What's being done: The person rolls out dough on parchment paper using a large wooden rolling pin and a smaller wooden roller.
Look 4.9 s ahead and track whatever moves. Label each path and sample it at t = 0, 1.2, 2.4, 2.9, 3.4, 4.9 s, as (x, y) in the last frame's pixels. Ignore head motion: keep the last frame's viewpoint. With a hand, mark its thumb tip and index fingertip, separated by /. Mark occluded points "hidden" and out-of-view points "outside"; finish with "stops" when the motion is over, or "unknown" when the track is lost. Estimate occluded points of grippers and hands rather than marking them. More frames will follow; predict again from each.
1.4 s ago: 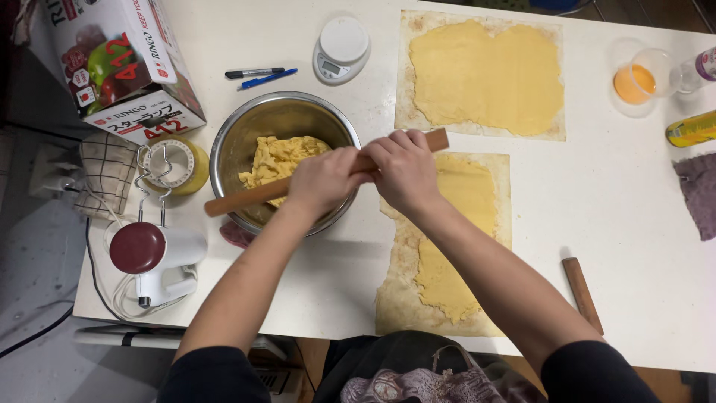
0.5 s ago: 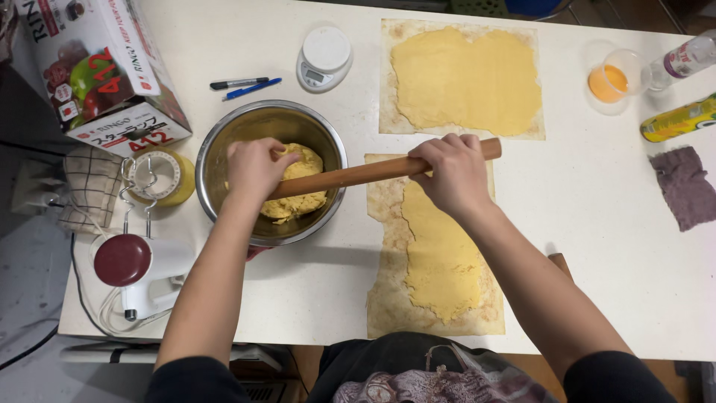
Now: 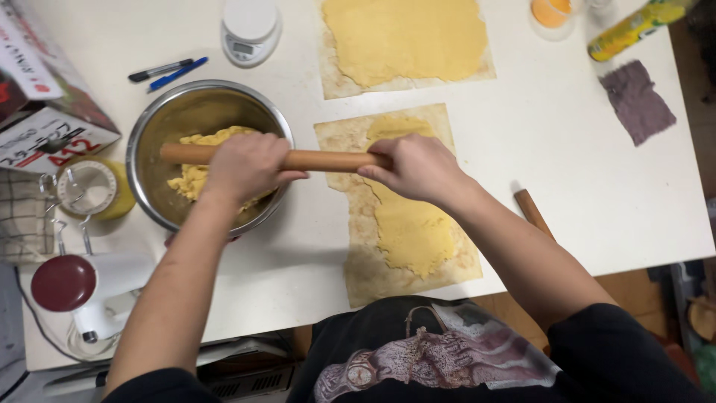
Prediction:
large wooden rolling pin: (308, 160) (420, 191) (427, 233) (430, 245) (430, 238) (437, 258)
left hand: (305, 179)/(278, 157) (365, 207)/(364, 189) (377, 237)/(346, 219) (388, 227)/(361, 206) (387, 221)/(365, 197) (383, 278)/(377, 254)
right hand: (361, 173)/(373, 159) (464, 192)/(464, 177) (459, 246)/(479, 206) (446, 247)/(458, 211) (463, 229)/(477, 197) (505, 258)/(504, 240)

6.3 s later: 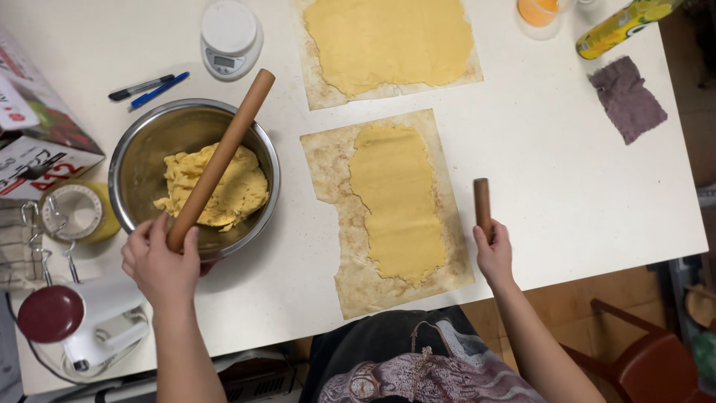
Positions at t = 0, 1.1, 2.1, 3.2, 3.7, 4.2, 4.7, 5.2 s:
large wooden rolling pin: (220, 160) (213, 184) stops
small dark wooden roller: (483, 215) (451, 185) (463, 205) (397, 189) (402, 188) (414, 178) (415, 178) (385, 196)
left hand: (194, 232)/(167, 220) (407, 128)/(397, 104) (428, 189)/(424, 158) (392, 192)/(382, 168) (432, 175)/(431, 147) (463, 159)/(464, 134) (465, 165)/(462, 138) (390, 199)/(385, 170)
right hand: (476, 228)/(484, 220) (447, 187)/(451, 180) (463, 201)/(462, 197) (393, 195)/(404, 172) (479, 208)/(497, 193) (488, 203)/(503, 188) (494, 211)/(504, 198) (484, 212)/(493, 199)

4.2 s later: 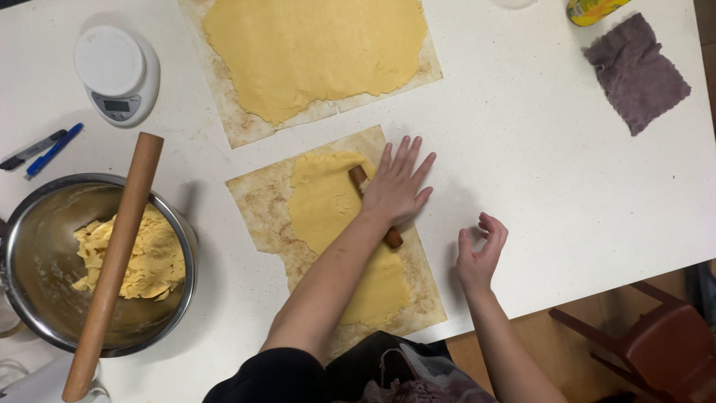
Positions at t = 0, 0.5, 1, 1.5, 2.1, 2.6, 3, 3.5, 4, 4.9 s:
small dark wooden roller: (376, 207) (378, 206) (345, 232) (361, 220) (375, 206) (345, 229) (340, 232) (346, 238) (347, 328) (391, 243)
left hand: (431, 188)/(431, 152) (434, 193)/(430, 156) (349, 238)/(339, 204) (386, 217)/(363, 178) (438, 195)/(422, 152) (354, 242)/(338, 202) (335, 230)/(329, 205) (334, 229)/(332, 214) (319, 329)/(319, 311) (168, 280)/(151, 273)
right hand: (463, 232)/(482, 215) (469, 246)/(481, 230) (456, 254)/(466, 237) (443, 260)/(451, 244) (454, 262)/(462, 245) (444, 267)/(452, 249) (388, 267)/(392, 246) (357, 264)/(363, 240) (372, 343)/(363, 323) (388, 272)/(383, 252)

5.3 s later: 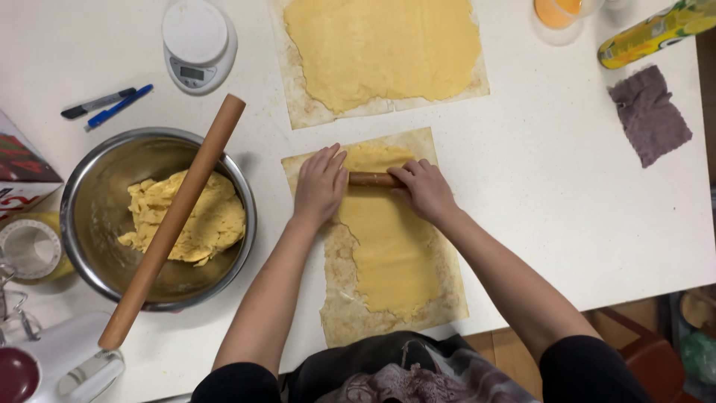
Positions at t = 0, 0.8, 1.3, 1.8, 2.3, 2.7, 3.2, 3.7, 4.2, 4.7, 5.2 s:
small dark wooden roller: (375, 179) (376, 171) (381, 181) (390, 189) (395, 229) (399, 246) (406, 269) (411, 288) (414, 307) (424, 312) (429, 313)
left hand: (344, 172)/(344, 152) (367, 162)/(360, 139) (379, 170)/(359, 138) (384, 175)/(363, 145) (395, 242)/(374, 212) (405, 272)/(385, 234) (417, 275)/(396, 234) (409, 282)/(380, 249) (409, 330)/(396, 300) (404, 325)/(403, 309) (436, 329)/(430, 305)
right hand: (394, 192)/(391, 172) (387, 178)/(381, 161) (379, 193)/(397, 152) (385, 186)/(405, 144) (398, 254)/(417, 206) (396, 274)/(414, 228) (410, 280)/(418, 235) (403, 304)/(421, 252) (432, 332)/(431, 307) (445, 315)/(442, 299) (441, 300)/(438, 299)

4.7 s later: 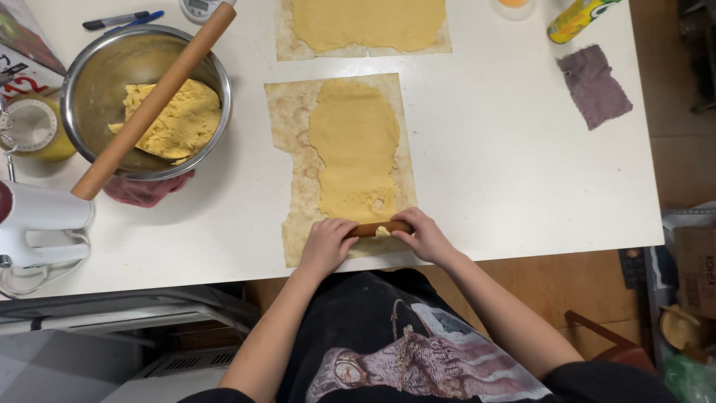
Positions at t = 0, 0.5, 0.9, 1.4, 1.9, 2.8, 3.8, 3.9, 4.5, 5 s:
small dark wooden roller: (375, 229) (376, 220) (381, 228) (404, 235) (403, 231) (392, 214) (426, 192) (427, 188) (421, 178) (401, 168)
left hand: (354, 239)/(354, 224) (378, 227)/(376, 209) (374, 225)/(375, 216) (377, 209)/(372, 202) (360, 234)/(370, 204) (383, 193)/(374, 202) (372, 191)/(373, 174) (377, 201)/(374, 186) (376, 208)/(385, 177) (355, 173)/(364, 166)
right hand: (395, 234)/(394, 221) (389, 211)/(388, 216) (394, 213)/(393, 229) (437, 219)/(431, 239) (441, 212)/(432, 231) (416, 211)/(412, 226) (465, 191)/(459, 202) (466, 189)/(460, 198) (458, 177)/(454, 187) (434, 170)/(428, 173)

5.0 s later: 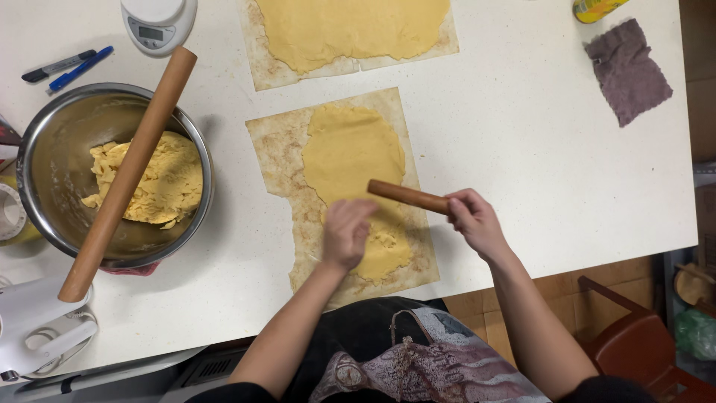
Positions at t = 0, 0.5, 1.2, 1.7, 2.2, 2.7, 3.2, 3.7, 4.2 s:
small dark wooden roller: (414, 198) (361, 158) (345, 139) (340, 130) (338, 122) (355, 145) (357, 132) (354, 150) (352, 130)
left hand: (365, 219)/(374, 207) (326, 163)/(323, 154) (321, 120)/(297, 95) (315, 95)/(297, 70) (305, 76)/(290, 55) (343, 139)/(322, 113) (347, 124)/(325, 93) (350, 154)/(327, 123) (345, 103)/(318, 74)
right hand: (452, 201)/(444, 203) (389, 159)/(385, 150) (362, 133)/(372, 97) (355, 106)/(366, 77) (349, 78)/(363, 56) (368, 157)/(377, 122) (359, 145)/(377, 105) (358, 188)/(379, 140) (349, 140)/(372, 96)

